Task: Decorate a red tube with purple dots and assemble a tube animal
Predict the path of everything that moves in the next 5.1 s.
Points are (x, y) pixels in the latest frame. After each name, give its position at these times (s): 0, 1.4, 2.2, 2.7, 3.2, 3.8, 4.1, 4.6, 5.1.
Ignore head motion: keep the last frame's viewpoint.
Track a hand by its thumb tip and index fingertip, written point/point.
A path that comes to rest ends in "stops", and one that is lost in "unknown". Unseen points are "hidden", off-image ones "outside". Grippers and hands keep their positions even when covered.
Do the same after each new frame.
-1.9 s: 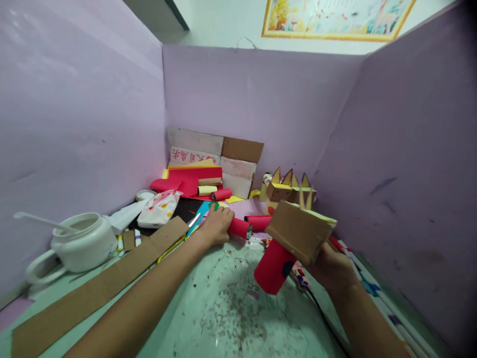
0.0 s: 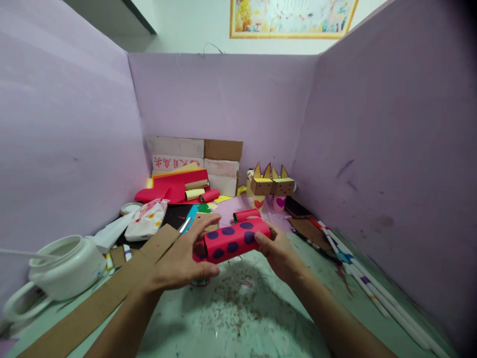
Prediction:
cardboard animal head on a red tube: (200, 250) (205, 239) (212, 236) (246, 230) (252, 237) stops
red tube with purple dots: (237, 240) hidden (167, 234) (184, 224) (191, 236) (198, 241) stops
right hand: (253, 232)/(248, 220) (201, 240)/(213, 231) (209, 221)/(209, 232) (250, 242)/(246, 214) (253, 252)/(252, 218) (247, 260)/(246, 225) (247, 261)/(247, 228) (248, 261)/(247, 230) (247, 263)/(247, 226)

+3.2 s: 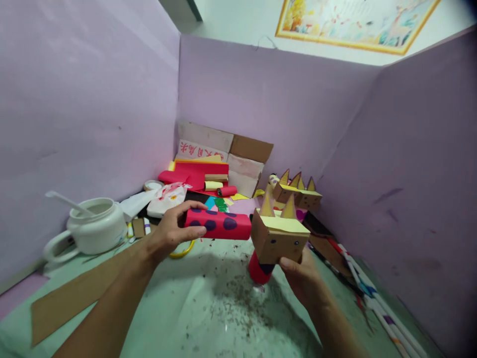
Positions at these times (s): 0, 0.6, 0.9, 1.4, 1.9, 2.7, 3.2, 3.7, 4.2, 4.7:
cardboard animal head on a red tube: (277, 242) (276, 244) (277, 246) (277, 246) (273, 245) (270, 244) (261, 224) (216, 208) stops
red tube with purple dots: (218, 225) (223, 232) (222, 232) (222, 232) (220, 232) (220, 231) (207, 222) (209, 223) (239, 243) (234, 236)
left hand: (207, 230)/(206, 212) (215, 242)/(213, 216) (216, 242)/(212, 216) (215, 242)/(211, 216) (210, 249)/(210, 218) (210, 245)/(208, 216) (199, 236)/(196, 210) (202, 238)/(199, 210) (229, 256)/(224, 229) (226, 249)/(221, 226)
right hand: (281, 257)/(276, 222) (272, 263)/(268, 228) (270, 264)/(269, 231) (269, 265)/(268, 233) (270, 266)/(269, 228) (268, 264)/(271, 226) (262, 228)/(259, 217) (242, 204)/(229, 210) (264, 253)/(260, 230) (282, 261)/(299, 268)

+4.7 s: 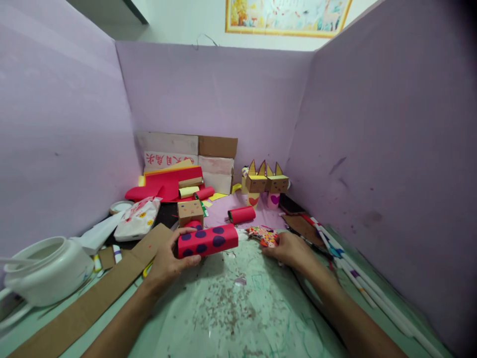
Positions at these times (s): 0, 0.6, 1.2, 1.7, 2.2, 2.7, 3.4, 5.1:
red tube with purple dots: (208, 241) (201, 242) (198, 244) stops
colorful patterned hot glue gun: (264, 237) (276, 221) (271, 240) (270, 244) (268, 243) (269, 241) stops
left hand: (200, 256)/(195, 233) (191, 257)/(189, 231) (186, 252)/(189, 232) (186, 254)/(188, 232) (186, 253)/(188, 231) (186, 255)/(189, 233) (188, 255)/(189, 232) (183, 256)/(188, 232)
right hand: (262, 250)/(277, 252) (267, 241)/(262, 236) (271, 263)/(257, 263) (269, 267)/(259, 265) (262, 266)/(263, 265) (261, 265)/(265, 264) (261, 258)/(267, 256) (260, 260)/(258, 255)

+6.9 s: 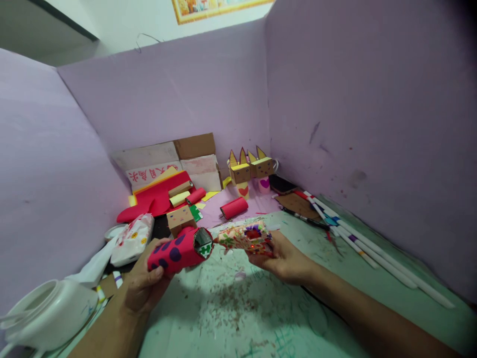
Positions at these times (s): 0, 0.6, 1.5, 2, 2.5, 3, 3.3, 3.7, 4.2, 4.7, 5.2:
colorful patterned hot glue gun: (245, 239) (244, 242) (244, 245) (246, 239) (245, 246) (244, 247) (244, 247) (244, 247) (242, 248) (243, 248) (245, 243)
right hand: (249, 262)/(257, 256) (251, 266)/(261, 260) (248, 272)/(259, 264) (249, 263)/(259, 258) (251, 272)/(257, 267) (252, 273)/(258, 268) (251, 273)/(256, 267) (252, 273)/(255, 267) (252, 274)/(258, 269) (250, 275)/(260, 269) (249, 269)/(263, 263)

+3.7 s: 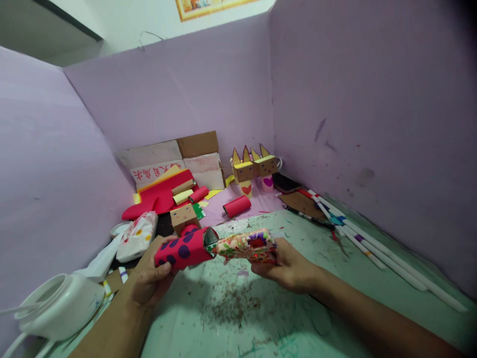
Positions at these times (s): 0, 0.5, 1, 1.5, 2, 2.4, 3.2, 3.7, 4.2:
right hand: (254, 272)/(257, 266) (254, 272)/(260, 268) (252, 273)/(263, 268) (252, 268)/(266, 263) (253, 270)/(263, 264) (248, 264)/(247, 256) (247, 261)/(247, 254) (250, 262)/(251, 256) (250, 266)/(254, 261)

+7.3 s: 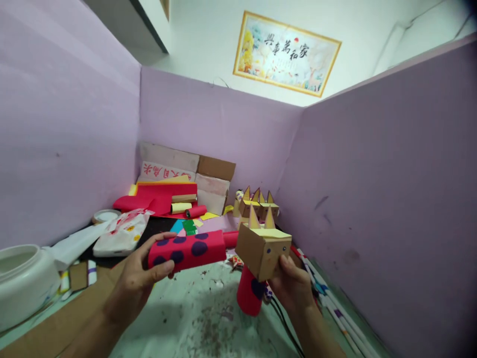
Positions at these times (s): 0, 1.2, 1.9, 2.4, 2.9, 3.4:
red tube with purple dots: (188, 251) (195, 266) (196, 268) stops
left hand: (176, 258)/(173, 235) (182, 279)/(178, 250) (184, 281)/(181, 255) (193, 283)/(185, 256) (196, 284)/(186, 256) (193, 286)/(183, 257)

